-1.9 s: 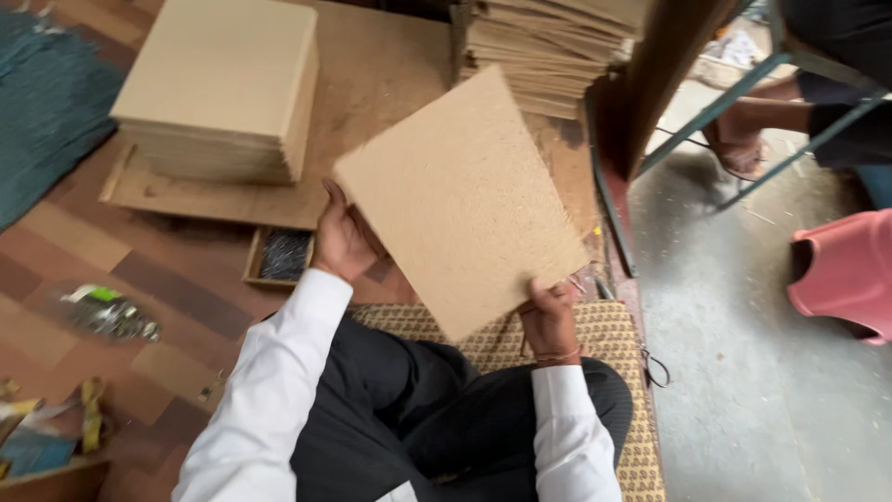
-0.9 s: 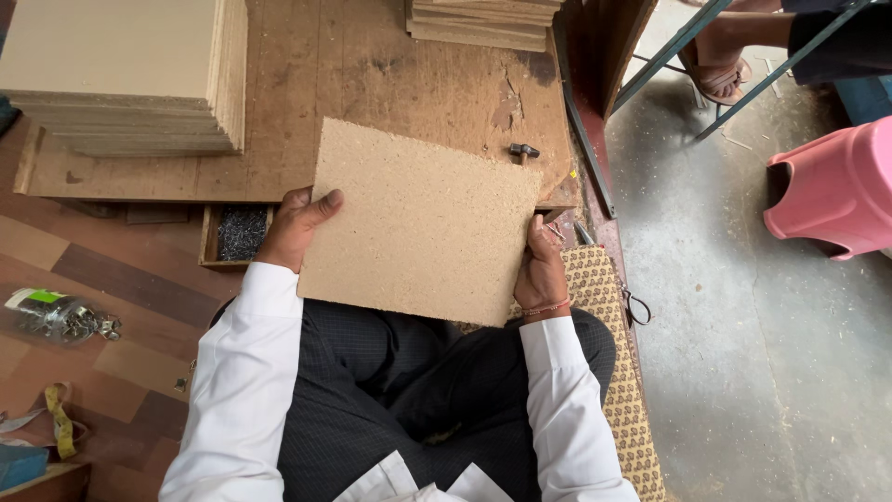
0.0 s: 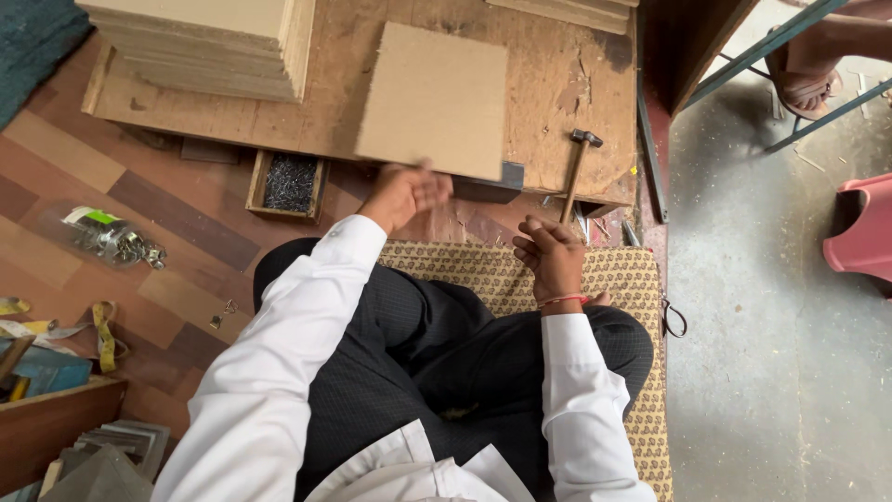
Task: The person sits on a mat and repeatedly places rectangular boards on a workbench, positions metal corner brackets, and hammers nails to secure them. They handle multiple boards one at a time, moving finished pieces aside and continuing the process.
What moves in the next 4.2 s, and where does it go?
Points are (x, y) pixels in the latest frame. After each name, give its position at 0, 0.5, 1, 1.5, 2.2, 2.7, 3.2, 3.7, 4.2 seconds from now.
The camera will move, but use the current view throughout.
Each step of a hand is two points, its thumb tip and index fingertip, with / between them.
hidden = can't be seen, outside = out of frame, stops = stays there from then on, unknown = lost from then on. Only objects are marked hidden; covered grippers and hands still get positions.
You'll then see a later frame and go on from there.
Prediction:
rectangular fibreboard panel: (435, 100) (450, 100) (462, 107) (459, 98) (460, 94) (474, 86) (476, 87) (463, 98) (462, 101)
left hand: (430, 169)/(433, 165) (392, 166)/(391, 143) (393, 159)/(397, 134) (390, 153)/(388, 127) (400, 141)/(391, 125) (423, 149)/(417, 135) (408, 135)/(426, 116) (414, 158)/(406, 136) (402, 161)/(405, 142)
right hand: (535, 223)/(530, 221) (505, 189)/(515, 171) (510, 192)/(518, 176) (512, 195)/(519, 176) (505, 197)/(516, 178) (519, 177)/(548, 167) (516, 171)/(518, 151) (510, 194)/(520, 176) (510, 198)/(518, 177)

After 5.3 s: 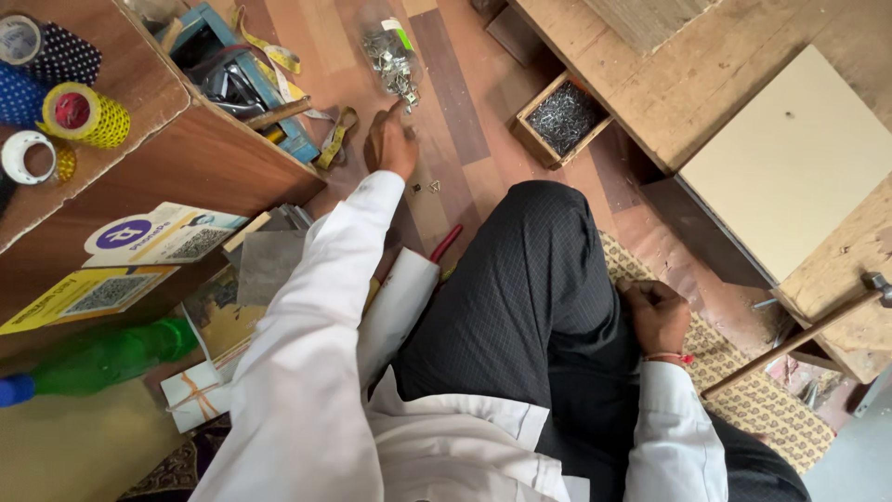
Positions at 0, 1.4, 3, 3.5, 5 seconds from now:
small metal hanger bracket: (408, 106) (655, 231) hidden (692, 247) (707, 222)
left hand: (407, 128)/(405, 99) (653, 224)/(663, 207) (579, 109)/(578, 110) (553, 108)/(561, 107) (718, 211)/(721, 211)
right hand: (625, 283)/(631, 287) (671, 279)/(681, 260) (675, 253)/(671, 251) (696, 252)/(689, 251) (713, 237)/(702, 230)

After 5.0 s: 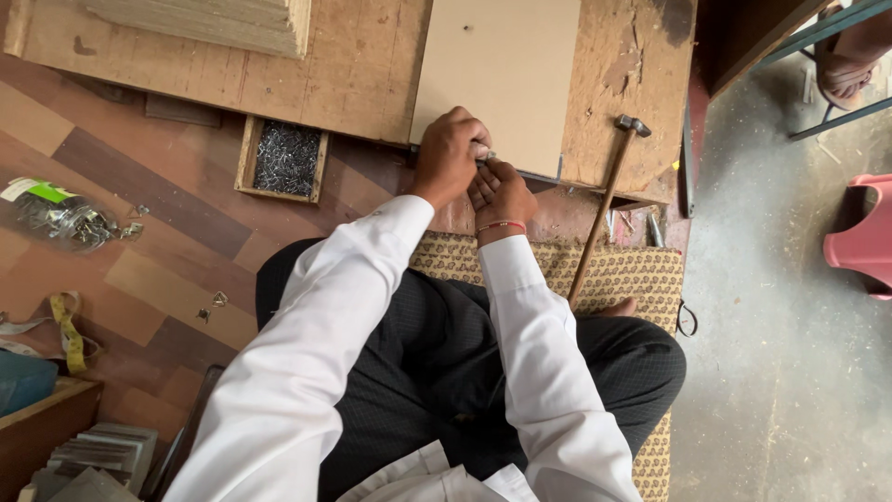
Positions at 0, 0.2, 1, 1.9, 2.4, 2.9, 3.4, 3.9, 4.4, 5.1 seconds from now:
small wooden-handled hammer: (605, 202) (605, 202) (605, 202) (605, 202) (605, 201) (522, 222) (529, 226) (516, 233) (518, 226) (534, 224)
right hand: (499, 161)/(489, 159) (499, 158)/(488, 156) (500, 161)/(488, 160) (498, 162)/(485, 160) (593, 205)/(597, 201) (519, 276)/(533, 243) (526, 276)/(541, 245) (520, 272)/(535, 241) (516, 274)/(531, 246) (524, 274)/(542, 244)

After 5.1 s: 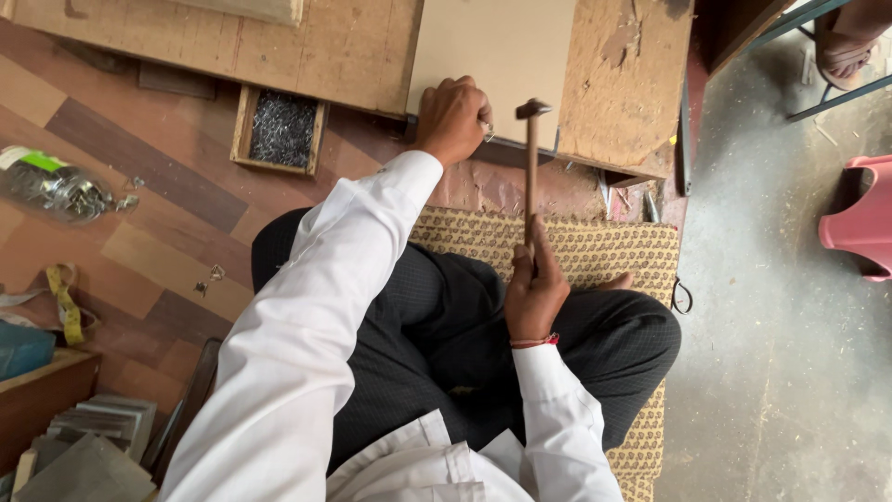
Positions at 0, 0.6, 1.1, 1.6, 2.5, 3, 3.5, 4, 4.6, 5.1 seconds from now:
small wooden-handled hammer: (531, 195) (516, 203) (512, 196) (532, 195) (549, 202) (541, 212) stops
left hand: (479, 120)/(482, 125) (479, 120)/(483, 125) (479, 119)/(482, 123) (473, 116)/(481, 118) (478, 128)/(485, 128) (295, 106)/(295, 104) (280, 137)/(284, 134) (408, 99)/(413, 102) (475, 115)/(475, 121) (471, 121)/(476, 124)
right hand: (521, 248)/(539, 218) (509, 250)/(525, 220) (513, 246)/(527, 213) (526, 245)/(540, 212) (537, 243)/(552, 217) (537, 234)/(534, 215) stops

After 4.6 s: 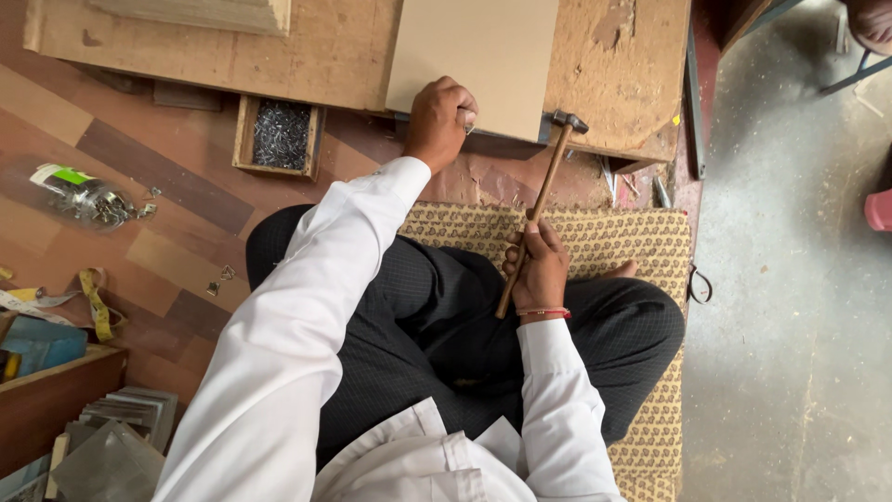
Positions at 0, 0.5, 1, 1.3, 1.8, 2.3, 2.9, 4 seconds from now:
small wooden-handled hammer: (539, 204) (540, 203) (511, 187) (511, 195) (533, 168) (515, 168) (556, 170) (498, 201)
left hand: (468, 109)/(468, 115) (465, 115)/(469, 118) (468, 116)/(471, 122) (468, 116)/(472, 121) (465, 116)/(471, 111) (458, 112)/(468, 101) (460, 117)/(471, 117) (461, 112)/(459, 135)
right hand: (533, 225)/(528, 211) (533, 226)/(528, 212) (512, 240)/(526, 206) (513, 242)/(523, 210) (526, 243)/(541, 212) (523, 238)/(533, 204) (539, 242)/(559, 211) (510, 251)/(519, 221)

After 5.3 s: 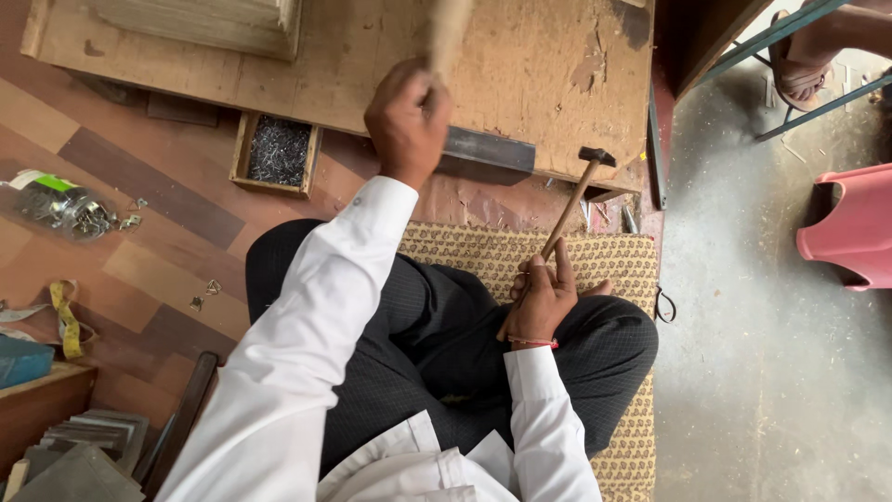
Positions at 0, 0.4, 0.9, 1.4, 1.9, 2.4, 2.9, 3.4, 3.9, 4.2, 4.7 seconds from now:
rectangular fibreboard panel: (449, 28) (457, 79) (463, 70) (463, 73) (466, 73) (466, 73) (466, 73) (464, 73) (470, 63) (492, 62) (529, 172)
small wooden-handled hammer: (556, 233) (545, 226) (495, 213) (493, 203) (505, 197) (478, 205) (479, 204) (480, 206) (561, 199) (546, 200) (546, 200)
small metal hanger bracket: hidden hidden hidden hidden hidden (457, 148) (456, 149) (454, 148) (467, 153) (495, 160) hidden
left hand: (440, 94)/(438, 90) (444, 132)/(432, 99) (434, 132)/(395, 112) (435, 132)/(397, 110) (430, 131)/(395, 108) (430, 132)/(392, 105) (429, 132)/(394, 107) (431, 131)/(390, 104) (423, 101)/(409, 108) (443, 117)/(442, 92) (459, 176)/(472, 168)
right hand: (536, 259)/(559, 239) (525, 263)/(547, 240) (499, 263)/(509, 234) (506, 260)/(508, 233) (508, 253)/(516, 224) (496, 255)/(501, 227) (501, 254)/(502, 223) (500, 249)/(502, 217) (556, 212)/(557, 196) (577, 200)/(580, 192) (618, 203)/(596, 197)

